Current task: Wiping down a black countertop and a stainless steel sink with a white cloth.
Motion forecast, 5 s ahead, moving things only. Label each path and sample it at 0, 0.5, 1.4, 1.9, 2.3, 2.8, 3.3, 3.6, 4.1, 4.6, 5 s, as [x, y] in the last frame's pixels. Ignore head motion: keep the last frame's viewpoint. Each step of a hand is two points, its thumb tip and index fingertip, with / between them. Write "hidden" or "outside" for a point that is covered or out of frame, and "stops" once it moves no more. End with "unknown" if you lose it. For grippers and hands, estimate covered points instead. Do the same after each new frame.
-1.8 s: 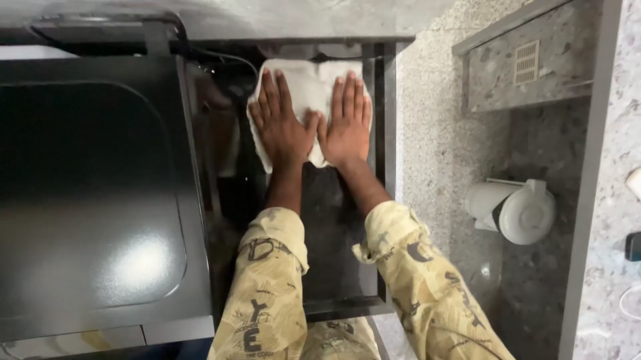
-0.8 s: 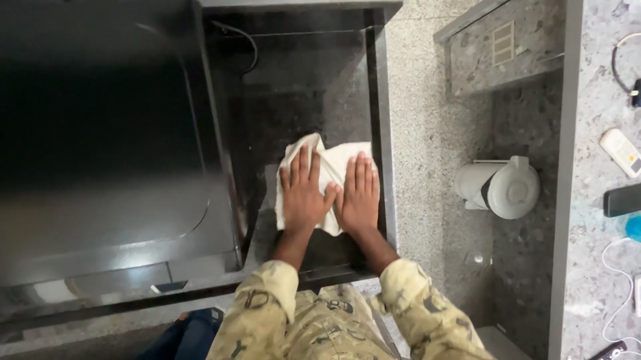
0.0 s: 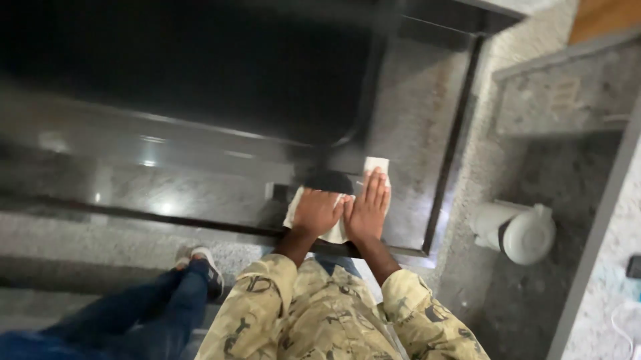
white cloth: [340, 205] [327, 214] [311, 248] [277, 204] [283, 148] [305, 51] [294, 39] [270, 25] [256, 40] [215, 3] outside
left hand: [343, 201]/[338, 186] [336, 223]/[331, 190] [315, 259]/[300, 222] [283, 210]/[270, 171] [287, 155]/[269, 112] [309, 55]/[294, 11] [297, 48]/[279, 1] [272, 36]/outside [255, 50]/[246, 15] [214, 11]/outside outside
right hand: [348, 196]/[371, 173] [338, 218]/[353, 197] [317, 259]/[323, 231] [288, 214]/[303, 184] [293, 159]/[321, 134] [313, 50]/[344, 21] [301, 39]/[332, 11] [276, 25]/outside [261, 41]/[277, 12] [221, 12]/outside [193, 14]/outside

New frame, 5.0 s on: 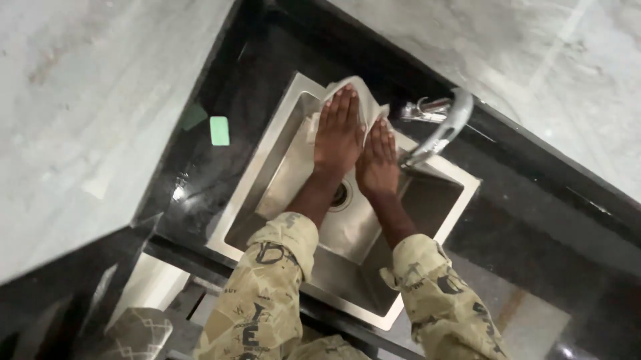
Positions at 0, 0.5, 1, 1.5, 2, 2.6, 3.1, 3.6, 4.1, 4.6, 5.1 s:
white cloth: [353, 115] [301, 65] [290, 124] [240, 194] [228, 210] [224, 241] [295, 303] outside outside [480, 358] [501, 353]
left hand: [361, 126]/[350, 93] [302, 78]/[284, 46] [301, 145]/[283, 122] [264, 223]/[238, 198] [246, 238]/[221, 218] [239, 266]/[219, 245] [304, 336]/[290, 310] outside outside/[402, 344] outside/[463, 349] [469, 343]/[483, 333]
right hand: [363, 154]/[367, 125] [304, 77]/[305, 44] [308, 147]/[295, 118] [257, 218]/[246, 189] [227, 225]/[219, 198] [224, 257]/[214, 229] [296, 330]/[289, 300] outside/[368, 358] outside outside outside/[537, 347]

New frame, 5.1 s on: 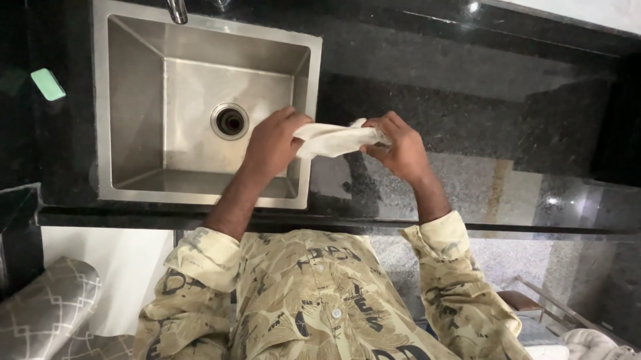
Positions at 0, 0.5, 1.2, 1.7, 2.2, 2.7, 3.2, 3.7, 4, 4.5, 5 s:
white cloth: [335, 139] [355, 90] [345, 139] [353, 141] [351, 148] [348, 136] [356, 92] [361, 67] [368, 67] [387, 71] [413, 131]
left hand: [303, 140]/[308, 123] [317, 102]/[315, 92] [295, 184]/[301, 178] [346, 146]/[342, 113] [352, 153]/[341, 112] [355, 129]/[342, 93] [364, 83]/[347, 48] [370, 56]/[348, 27] [377, 59]/[357, 28] [395, 56]/[378, 26] [422, 127]/[417, 91]
right hand: [363, 148]/[366, 121] [401, 110]/[404, 95] [378, 197]/[382, 186] [358, 139]/[383, 113] [356, 195]/[368, 165] [363, 130]/[379, 104] [366, 81]/[383, 51] [371, 58]/[384, 27] [379, 57]/[391, 27] [399, 53]/[410, 43] [425, 123]/[445, 97]

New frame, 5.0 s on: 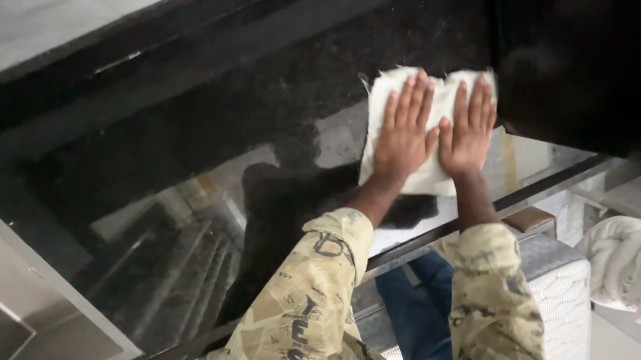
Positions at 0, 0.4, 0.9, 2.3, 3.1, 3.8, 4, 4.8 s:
white cloth: [429, 130] [436, 170] [356, 142] [343, 156] [337, 155] [349, 158] [345, 152] [308, 143]
loose white thread: hidden hidden hidden outside outside [162, 178] [125, 188] hidden
left hand: [440, 125]/[429, 82] [445, 163]/[443, 122] [363, 136]/[343, 97] [351, 142]/[322, 104] [347, 138]/[317, 102] [356, 160]/[328, 122] [352, 158]/[324, 121] [314, 135]/[286, 97]
right hand: [443, 119]/[462, 84] [449, 155]/[477, 126] [366, 125]/[386, 86] [392, 0]/outside [403, 9]/[400, 12] [172, 182]/[160, 177] [139, 193]/[122, 190] [304, 148]/[311, 107]

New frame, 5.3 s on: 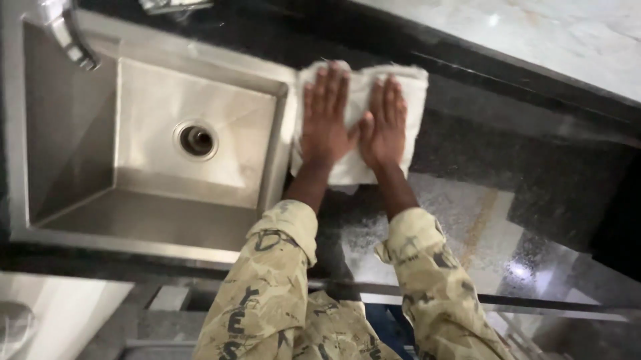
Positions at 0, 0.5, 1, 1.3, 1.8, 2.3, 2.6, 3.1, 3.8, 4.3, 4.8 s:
white cloth: [359, 122] [384, 88] [417, 91] [426, 157] [384, 234] [286, 225] [298, 174] [309, 66] [421, 125] [410, 206] [318, 102]
left hand: [367, 114]/[342, 71] [394, 80]/[370, 40] [429, 78]/[408, 42] [435, 155]/[425, 117] [386, 232]/[390, 196] [285, 223]/[277, 188] [299, 169]/[286, 131] [315, 52]/[293, 9] [432, 120]/[415, 76] [411, 203]/[418, 167] [320, 93]/[300, 41]
right hand: [367, 113]/[380, 83] [394, 78]/[406, 49] [428, 82]/[438, 57] [435, 154]/[446, 128] [387, 227]/[408, 203] [280, 224]/[299, 194] [298, 169]/[315, 140] [313, 53]/[329, 20] [426, 115]/[443, 85] [412, 198]/[434, 174] [317, 88]/[340, 51]

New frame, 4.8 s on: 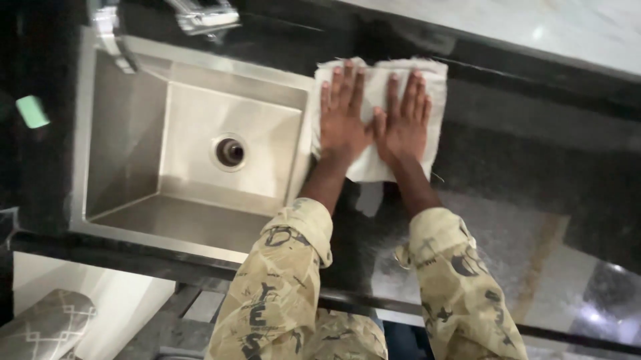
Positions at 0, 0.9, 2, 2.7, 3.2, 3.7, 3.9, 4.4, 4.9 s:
white cloth: [378, 120] [247, 95] [260, 99] [278, 128] [229, 160] [183, 226] [108, 242] [110, 250] [124, 258]
left hand: [379, 112]/[362, 70] [252, 98]/[206, 68] [308, 144]/[293, 105] [289, 143]/[250, 105] [257, 184]/[225, 151] [172, 234]/[171, 220] [79, 249]/[74, 236] [139, 285]/[116, 268] [142, 266]/[113, 251]
right hand: [376, 108]/[396, 76] [254, 121]/[262, 99] [239, 115]/[249, 69] [252, 144]/[248, 107] [229, 189]/[224, 154] [203, 228]/[184, 195] [141, 232]/[125, 213] [161, 263]/[144, 237] [138, 262]/[124, 232]

